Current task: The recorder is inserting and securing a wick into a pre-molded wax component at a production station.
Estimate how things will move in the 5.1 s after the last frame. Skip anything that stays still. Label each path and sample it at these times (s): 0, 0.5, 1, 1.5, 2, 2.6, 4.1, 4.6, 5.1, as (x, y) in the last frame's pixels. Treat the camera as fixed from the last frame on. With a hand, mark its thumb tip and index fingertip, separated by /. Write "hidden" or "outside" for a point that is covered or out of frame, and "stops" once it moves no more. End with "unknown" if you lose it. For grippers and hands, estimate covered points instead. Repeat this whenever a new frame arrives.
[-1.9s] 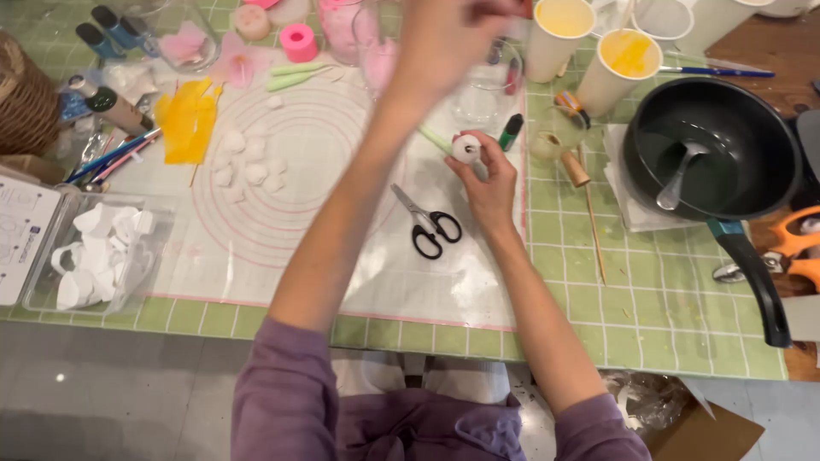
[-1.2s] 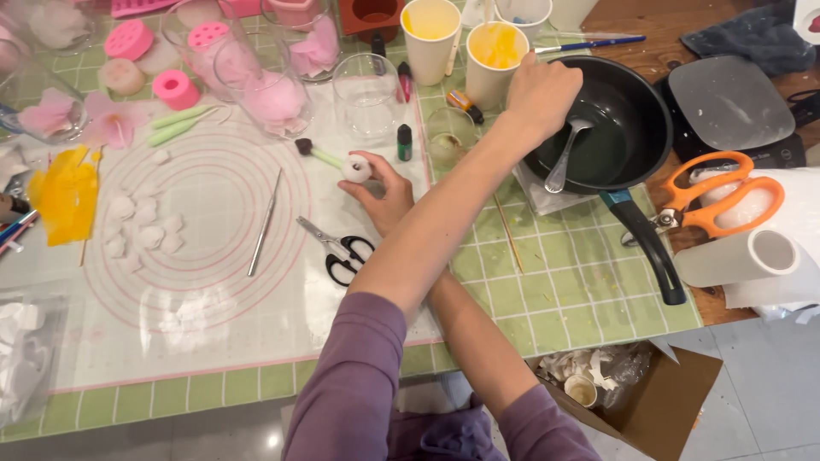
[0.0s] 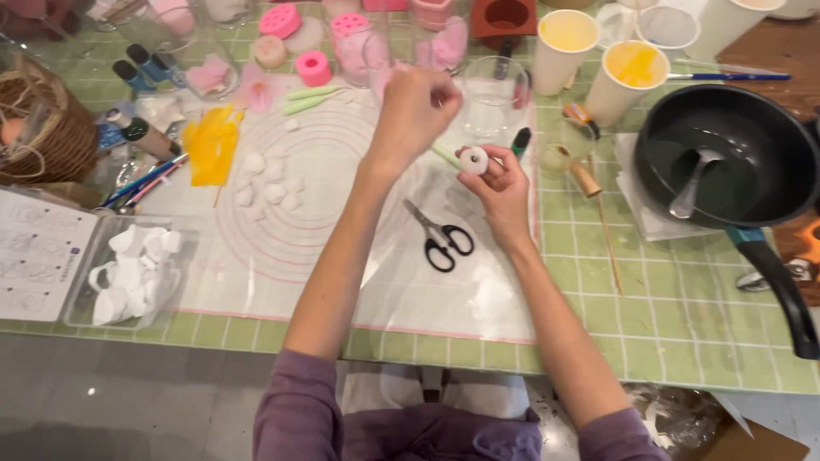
white wax flower bud: (474, 160) (471, 167) (469, 173) (470, 174) (467, 177) (470, 178) (466, 181) (467, 179) (472, 177)
left hand: (455, 98)/(453, 97) (455, 143)/(457, 143) (463, 152)/(464, 152) (466, 160)/(465, 156) (455, 162)/(463, 159) (458, 178)/(465, 164) (459, 188)/(467, 165) (463, 192)/(470, 156) (467, 185)/(472, 162)
right hand: (462, 176)/(476, 149) (459, 183)/(473, 143) (457, 189)/(469, 148) (457, 190)/(469, 150) (456, 192)/(470, 162) (459, 195)/(473, 165) (456, 195)/(460, 166) (454, 194)/(464, 163) (460, 189)/(470, 160)

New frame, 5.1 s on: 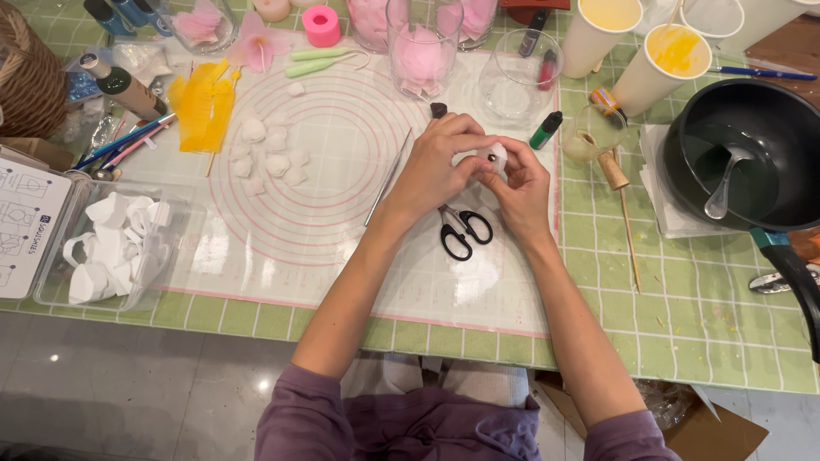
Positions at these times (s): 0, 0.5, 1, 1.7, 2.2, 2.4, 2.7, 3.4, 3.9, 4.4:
white wax flower bud: (492, 158) (492, 158) (492, 156) (487, 155) (489, 154) (496, 152) (505, 152) (493, 149) (494, 147) (498, 139)
left hand: (487, 166)/(495, 141) (487, 167)/(495, 143) (488, 174)/(498, 135) (486, 173)/(497, 133) (488, 174)/(490, 136) (495, 174)/(496, 131) (498, 174)/(501, 134) (270, 70)/(271, 65) (342, 50)/(336, 47) (352, 79)/(354, 80)
right hand: (477, 170)/(490, 139) (473, 173)/(487, 140) (476, 171)/(490, 140) (478, 169)/(494, 144) (479, 168)/(496, 141) (486, 164)/(502, 133) (489, 162)/(510, 133) (476, 166)/(487, 139) (476, 164)/(491, 134) (485, 156)/(491, 130)

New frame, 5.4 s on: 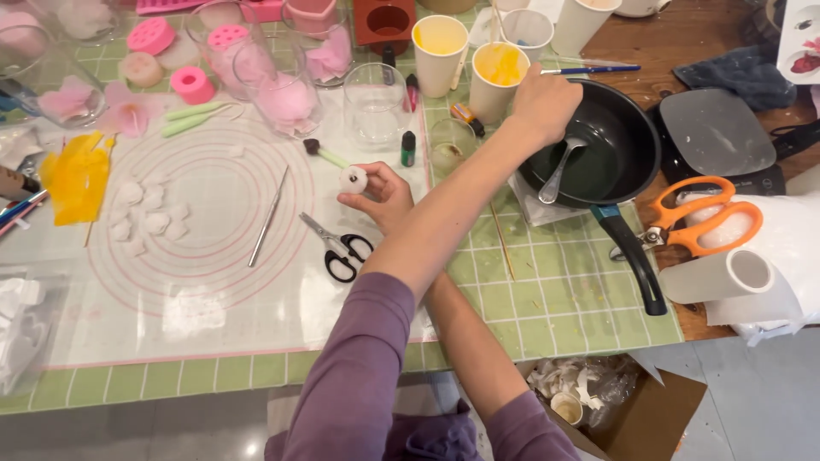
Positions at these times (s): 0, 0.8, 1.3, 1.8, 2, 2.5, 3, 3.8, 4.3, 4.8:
thin white wax petal: hidden hidden hidden hidden (317, 151) (346, 168) (348, 174) hidden hidden hidden
left hand: (551, 119)/(562, 109) (548, 129)/(558, 123) (551, 118)/(557, 108) (332, 86)/(328, 84) (334, 152)/(333, 152) (336, 165)/(338, 166) (346, 170)/(351, 168) (345, 175)/(351, 166) (344, 178)/(353, 167) (352, 178)/(352, 169)
right hand: (341, 199)/(350, 172) (350, 190)/(360, 165) (354, 189)/(364, 160) (359, 192)/(369, 159) (358, 198)/(371, 156) (355, 199)/(362, 159) (356, 197)/(359, 161) (353, 198)/(363, 164) stops

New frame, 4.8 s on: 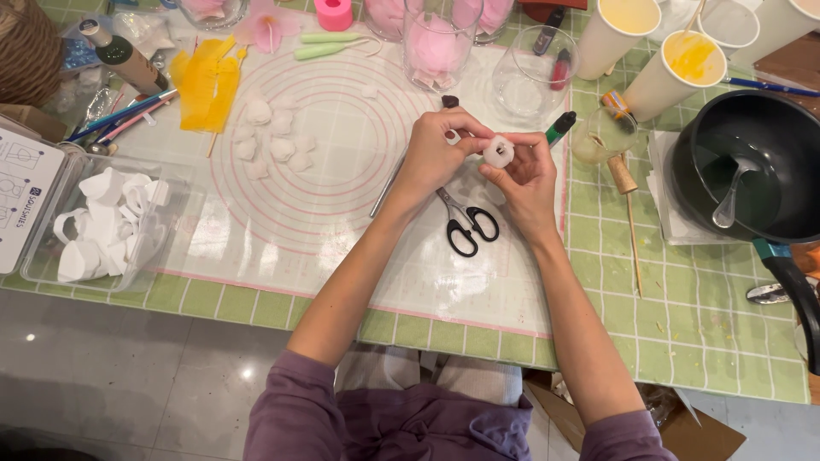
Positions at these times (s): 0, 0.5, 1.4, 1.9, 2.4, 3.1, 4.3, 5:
white wax flower bud: (498, 152) (501, 150) (508, 145) (512, 144) (524, 144) stops
left hand: (489, 147)/(492, 137) (492, 145)/(493, 129) (485, 146)/(502, 134) (493, 152)/(506, 132) (522, 173)/(526, 123) (518, 167)/(515, 125) (517, 173)/(522, 128) (520, 170)/(522, 127)
right hand: (480, 169)/(504, 139) (484, 167)/(508, 137) (493, 158)/(518, 133) (497, 156)/(520, 132) (507, 158)/(538, 125) (537, 146)/(516, 131) (538, 153)/(528, 135) (536, 155)/(536, 132)

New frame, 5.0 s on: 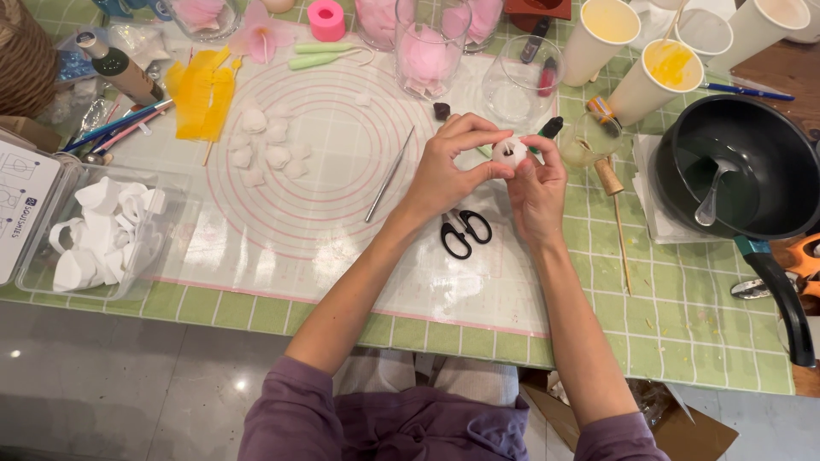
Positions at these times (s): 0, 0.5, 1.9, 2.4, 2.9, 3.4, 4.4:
white wax flower bud: (509, 152) (512, 154) (506, 155) (513, 150) (507, 157) (507, 160) (497, 139)
left hand: (510, 177)/(511, 136) (513, 178)/(513, 136) (517, 182)/(509, 137) (508, 173)/(512, 134) (511, 185)/(520, 132) (514, 187)/(516, 143) (510, 165)/(496, 122)
right hand: (526, 162)/(525, 140) (535, 161)/(509, 141) (539, 146)/(490, 141) (539, 140)/(505, 135) (535, 143)/(497, 149) (535, 142)/(497, 151) (477, 161)/(514, 117)

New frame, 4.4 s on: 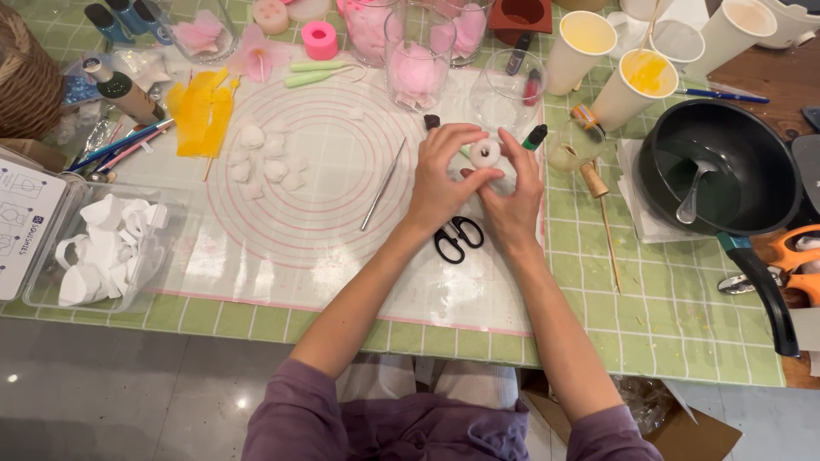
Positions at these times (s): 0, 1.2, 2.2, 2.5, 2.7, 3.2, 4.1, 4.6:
white wax flower bud: (484, 152) (489, 147) (510, 160) (510, 159) (510, 161) (495, 171) (509, 177) (519, 174)
left hand: (498, 177)/(483, 136) (488, 158)/(486, 136) (512, 188)/(506, 135) (513, 190)/(508, 134) (506, 181)/(506, 137) (495, 190)/(493, 140) (246, 131)/(242, 128) (295, 119)/(294, 110)
right hand: (467, 173)/(500, 131) (474, 176)/(500, 137) (497, 168)/(516, 140) (495, 167)/(517, 138) (496, 172)/(516, 138) (485, 185)/(501, 153) (493, 193)/(508, 163) (503, 188)/(524, 150)

